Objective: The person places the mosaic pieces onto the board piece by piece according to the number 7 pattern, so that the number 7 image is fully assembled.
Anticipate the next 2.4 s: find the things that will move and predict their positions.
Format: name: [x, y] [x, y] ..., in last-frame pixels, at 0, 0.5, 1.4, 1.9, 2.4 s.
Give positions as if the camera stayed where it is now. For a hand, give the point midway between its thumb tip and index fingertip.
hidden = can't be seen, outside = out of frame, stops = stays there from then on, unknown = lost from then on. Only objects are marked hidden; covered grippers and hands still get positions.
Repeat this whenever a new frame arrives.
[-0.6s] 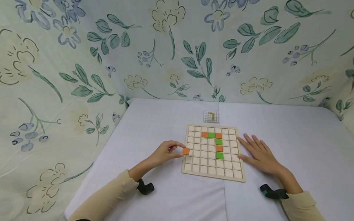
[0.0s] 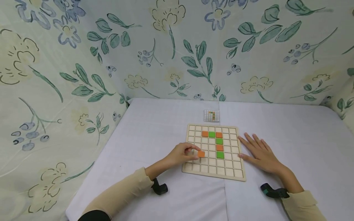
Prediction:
orange square mosaic tile: [201, 154] [213, 158] [220, 161] stops
left hand: [203, 156] [215, 159] [222, 163] stops

